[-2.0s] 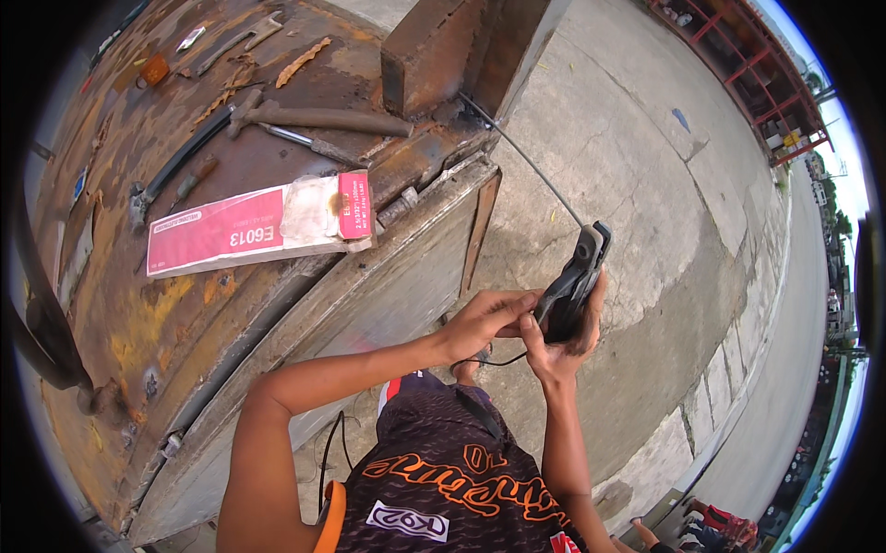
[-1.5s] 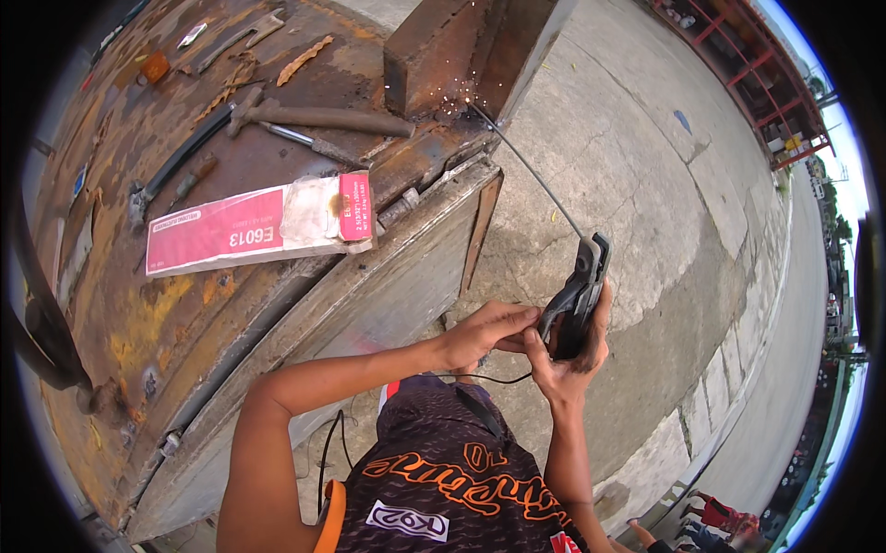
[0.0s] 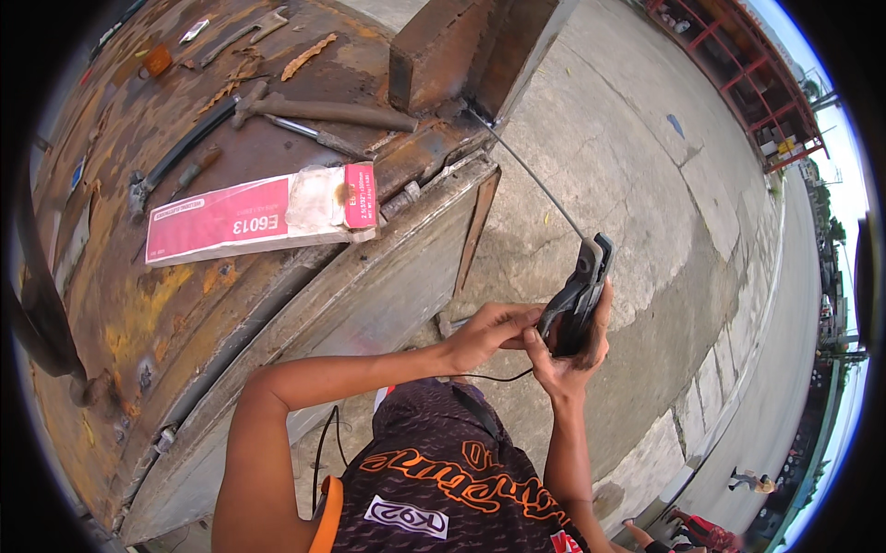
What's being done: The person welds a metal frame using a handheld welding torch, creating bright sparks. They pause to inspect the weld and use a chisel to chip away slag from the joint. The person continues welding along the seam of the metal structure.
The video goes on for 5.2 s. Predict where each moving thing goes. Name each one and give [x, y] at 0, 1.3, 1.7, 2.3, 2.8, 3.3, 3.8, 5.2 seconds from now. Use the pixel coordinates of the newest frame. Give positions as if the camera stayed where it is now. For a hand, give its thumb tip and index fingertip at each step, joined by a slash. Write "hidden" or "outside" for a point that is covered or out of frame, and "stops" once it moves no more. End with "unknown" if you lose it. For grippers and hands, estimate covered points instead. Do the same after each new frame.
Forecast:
black welding electrode holder with rod: [577, 296] [569, 284] [568, 283] stops
left hand: [532, 312]/[553, 313] [518, 294]/[529, 331] [514, 297]/[540, 309] [513, 297]/[540, 310] [514, 294]/[525, 327] [513, 297]/[540, 309] stops
right hand: [528, 326]/[607, 272] [520, 317]/[598, 264] [519, 316]/[594, 262] stops

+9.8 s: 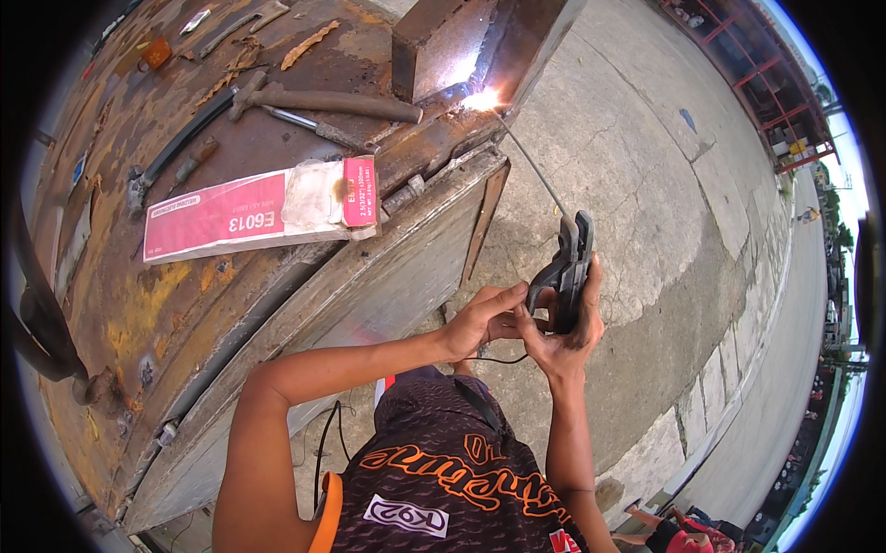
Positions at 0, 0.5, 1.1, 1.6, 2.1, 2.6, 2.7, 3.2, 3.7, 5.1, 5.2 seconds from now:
black welding electrode holder with rod: [569, 271] [569, 270] [573, 307] [574, 392] [573, 371] [570, 265] [567, 257] [558, 242] [549, 241] [570, 238] [569, 233]
left hand: [515, 283]/[545, 299] [515, 283]/[545, 297] [527, 312]/[553, 303] [541, 392]/[550, 382] [544, 378]/[565, 359] [528, 270]/[554, 287] [523, 265]/[549, 281] [510, 249]/[540, 265] [508, 244]/[546, 261] [514, 257]/[553, 273] [514, 255]/[553, 271]
right hand: [519, 304]/[591, 253] [518, 302]/[591, 253] [516, 328]/[599, 286] [527, 390]/[605, 382] [522, 384]/[602, 355] [517, 298]/[587, 250] [514, 291]/[582, 241] [508, 274]/[572, 226] [504, 274]/[568, 219] [524, 282]/[585, 222] [522, 281]/[583, 220]

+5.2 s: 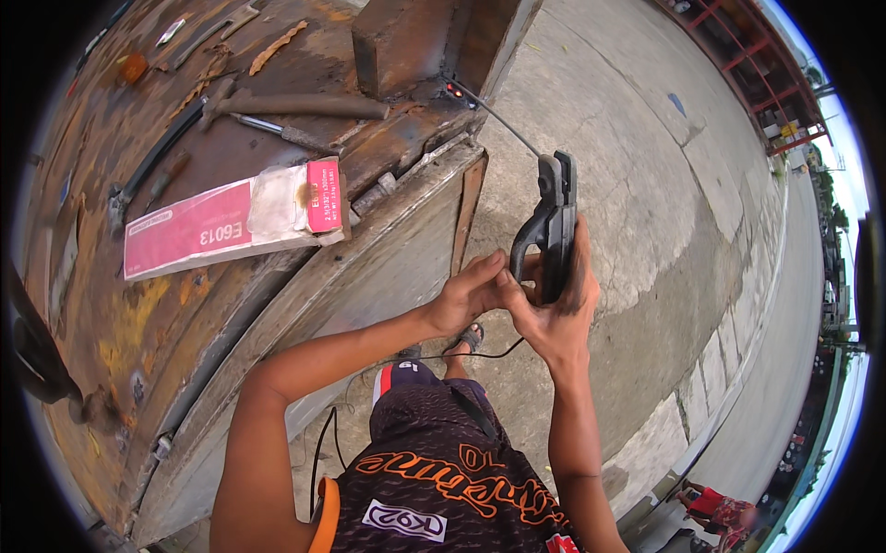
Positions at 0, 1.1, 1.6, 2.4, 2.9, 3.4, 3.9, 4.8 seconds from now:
black welding electrode holder with rod: [551, 225] [553, 230] [519, 238] [529, 227] [537, 230] [534, 224] [521, 223] [511, 226]
left hand: [492, 251]/[537, 265] [487, 268]/[541, 269] [460, 269]/[517, 272] [471, 252]/[525, 260] [479, 252]/[528, 261] [476, 245]/[535, 257] [460, 243]/[524, 256] [449, 252]/[514, 260]
right hand: [502, 279]/[566, 211] [503, 286]/[568, 213] [475, 300]/[539, 218] [480, 285]/[548, 212] [492, 278]/[557, 214] [482, 282]/[554, 208] [469, 282]/[542, 207] [463, 290]/[533, 211]

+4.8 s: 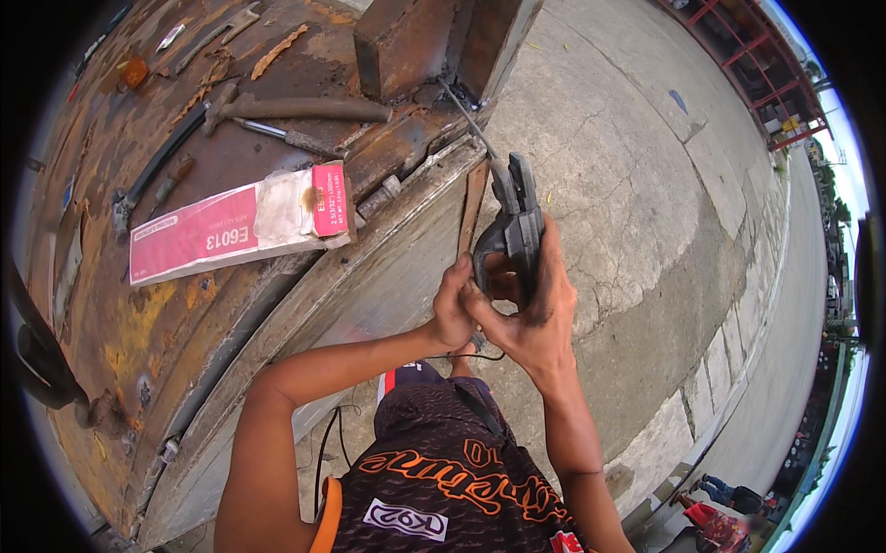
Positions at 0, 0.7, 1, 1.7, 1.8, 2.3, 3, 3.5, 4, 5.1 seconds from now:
black welding electrode holder with rod: [515, 227] [517, 226] [519, 222] [519, 221] [520, 221] [517, 220] [517, 240] [510, 226] [503, 221] [498, 219]
right hand: [468, 291]/[537, 212] [469, 285]/[541, 210] [470, 283]/[540, 208] [481, 274]/[544, 204] [481, 274]/[544, 204] [475, 274]/[542, 202] [468, 301]/[538, 222] [465, 282]/[535, 207] stops

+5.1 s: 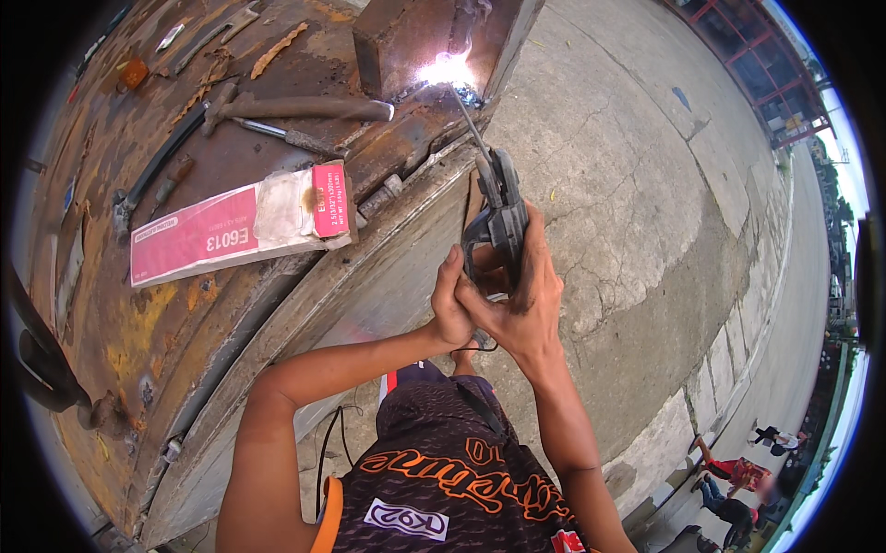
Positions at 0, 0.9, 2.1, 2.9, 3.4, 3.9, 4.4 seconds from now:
right hand: [468, 275]/[533, 200] [465, 272]/[527, 197] [465, 270]/[525, 194] [462, 268]/[523, 193] [460, 267]/[521, 191] stops

